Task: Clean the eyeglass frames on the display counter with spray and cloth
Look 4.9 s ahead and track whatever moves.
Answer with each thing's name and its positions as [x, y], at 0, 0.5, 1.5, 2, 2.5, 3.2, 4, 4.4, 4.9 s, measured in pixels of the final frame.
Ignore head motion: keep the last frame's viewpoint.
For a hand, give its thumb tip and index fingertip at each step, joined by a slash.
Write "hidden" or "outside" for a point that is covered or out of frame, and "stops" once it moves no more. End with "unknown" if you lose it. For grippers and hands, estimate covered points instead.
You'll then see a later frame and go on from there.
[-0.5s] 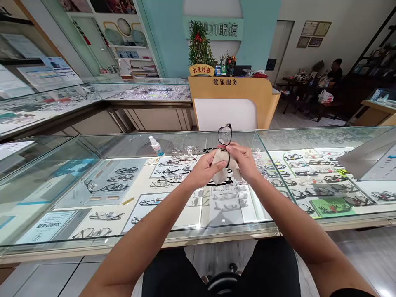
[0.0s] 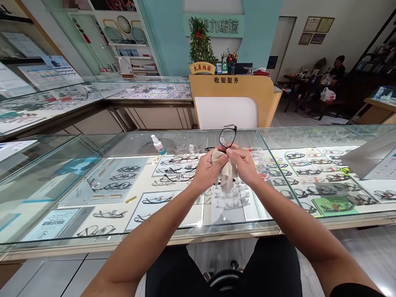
black-framed eyeglasses: [227, 146] [228, 144] [227, 146] [229, 143] [219, 155] [218, 159] [217, 159] [215, 161] [217, 158]
beige cleaning cloth: [225, 168] [226, 165] [226, 168] [213, 151] [214, 149] [214, 149] [215, 147] [214, 151] [213, 147]
left hand: [231, 156]/[225, 156] [230, 154]/[227, 160] [226, 151]/[223, 163] [205, 138]/[212, 149] [213, 141]/[214, 153] [224, 153]/[217, 152] [223, 151]/[218, 145] [212, 141]/[213, 149] [223, 151]/[215, 149]
right hand: [225, 149]/[221, 164] [227, 146]/[225, 160] [226, 148]/[219, 160] [230, 143]/[223, 148] [218, 159]/[213, 164] [216, 162]/[214, 171] [216, 160]/[217, 171] [212, 165]/[209, 172] [215, 162]/[210, 168]

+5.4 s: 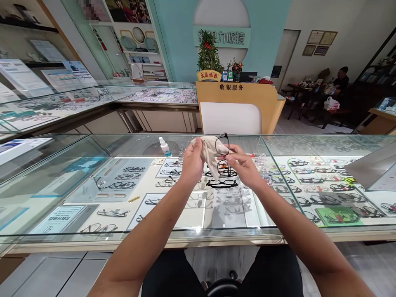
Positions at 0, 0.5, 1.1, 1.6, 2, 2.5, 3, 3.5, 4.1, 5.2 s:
black-framed eyeglasses: [223, 155] [234, 154] [239, 160] [226, 82] [223, 93] [228, 89] stops
beige cleaning cloth: [210, 153] [206, 155] [211, 157] [178, 98] [182, 107] [186, 107] [191, 111] stops
left hand: [202, 136]/[206, 143] [228, 159]/[214, 151] [233, 163]/[225, 142] [220, 97]/[188, 65] [221, 102]/[192, 83] [222, 100]/[199, 79] [226, 104]/[203, 82] stops
right hand: [226, 157]/[217, 160] [236, 153]/[230, 162] [238, 155]/[237, 171] [247, 112]/[260, 81] [242, 108]/[253, 90] [247, 104]/[256, 89] [249, 106]/[252, 92] [249, 106]/[256, 91] stops

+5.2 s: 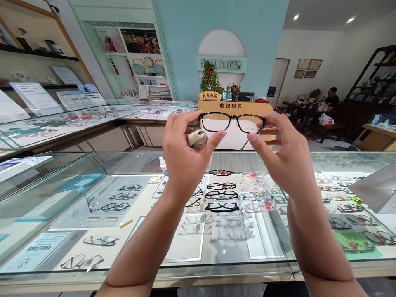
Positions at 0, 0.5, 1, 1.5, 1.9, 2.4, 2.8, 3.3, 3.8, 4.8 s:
black-framed eyeglasses: [232, 122] [231, 122] [232, 123] [231, 123] [232, 124] [233, 122] [234, 123] [231, 123] [228, 122] [224, 119]
left hand: [228, 134]/[209, 115] [226, 134]/[209, 115] [226, 133]/[209, 116] [227, 134]/[209, 114] [226, 134]/[208, 115] [225, 133]/[207, 116] [226, 133]/[208, 118] [226, 133]/[206, 116] [225, 133]/[205, 114] [221, 133]/[190, 106]
right hand: [248, 135]/[255, 118] [247, 135]/[254, 120] [246, 136]/[254, 120] [246, 136]/[254, 122] [247, 137]/[255, 120] [249, 135]/[255, 113] [249, 136]/[256, 117] [247, 135]/[254, 118] [246, 135]/[251, 119] [243, 133]/[250, 107]

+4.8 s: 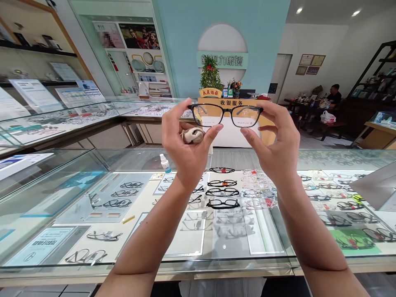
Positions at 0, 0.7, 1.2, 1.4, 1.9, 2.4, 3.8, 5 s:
black-framed eyeglasses: [226, 115] [226, 116] [230, 117] [231, 117] [232, 117] [241, 134] [234, 134] [228, 176]
beige cleaning cloth: [193, 136] [191, 137] [196, 137] [197, 136] [199, 136] [207, 140] [209, 136] [196, 169]
left hand: [222, 129]/[190, 102] [221, 130]/[187, 102] [223, 129]/[194, 101] [224, 130]/[197, 100] [227, 131]/[200, 101] [237, 147]/[222, 110] [230, 131]/[226, 136] [221, 175]/[223, 173]
right hand: [244, 130]/[252, 102] [265, 121]/[260, 104] [272, 119]/[259, 100] [271, 120]/[258, 100] [268, 118]/[257, 109] [244, 132]/[242, 136] [231, 139]/[226, 136] [242, 131]/[252, 155]

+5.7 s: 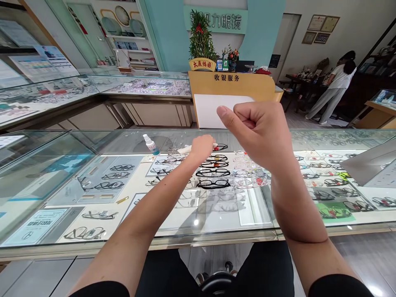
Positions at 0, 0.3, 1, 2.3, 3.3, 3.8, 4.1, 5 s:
beige cleaning cloth: [196, 143] [204, 138] [198, 171] [197, 173] [196, 172] [196, 172] [196, 172] [190, 171]
black eyeglasses with red tag: [211, 142] [219, 134] hidden hidden hidden hidden hidden [162, 166]
right hand: [213, 103]/[242, 136] [234, 96]/[266, 127] [213, 159]/[217, 161] [213, 158]/[219, 161] [236, 142]/[235, 142] [219, 155]/[217, 150] [218, 155]/[218, 150] [221, 155]/[222, 158]

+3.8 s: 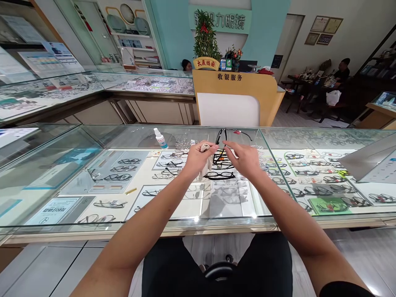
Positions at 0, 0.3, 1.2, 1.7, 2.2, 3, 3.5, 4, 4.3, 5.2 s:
beige cleaning cloth: [205, 161] [205, 161] [200, 160] [200, 160] [209, 162] [166, 149] [146, 159] [130, 166] stops
black eyeglasses with red tag: [221, 143] [219, 142] [203, 132] [202, 132] [222, 143] [233, 136] [232, 136] [230, 137] [230, 138] [223, 145]
small spray bottle: [161, 139] [161, 139] [161, 139] [161, 139] [161, 139] [161, 139] [161, 139] [160, 139] [159, 138] [197, 147]
left hand: [221, 146]/[217, 149] [219, 144]/[215, 148] [206, 135]/[202, 138] [204, 135]/[201, 137] [223, 147]/[217, 149] [172, 130]/[166, 130] [153, 149]/[147, 148] [168, 141]/[158, 133] [168, 140]/[163, 137] [199, 132]/[205, 148]
right hand: [226, 147]/[223, 143] [225, 147]/[224, 143] [227, 148]/[227, 151] [225, 152]/[227, 159] [212, 156]/[214, 149] [223, 147]/[222, 141] [224, 147]/[221, 144] [224, 148]/[220, 148] [224, 147]/[220, 149] [223, 149]/[214, 153]

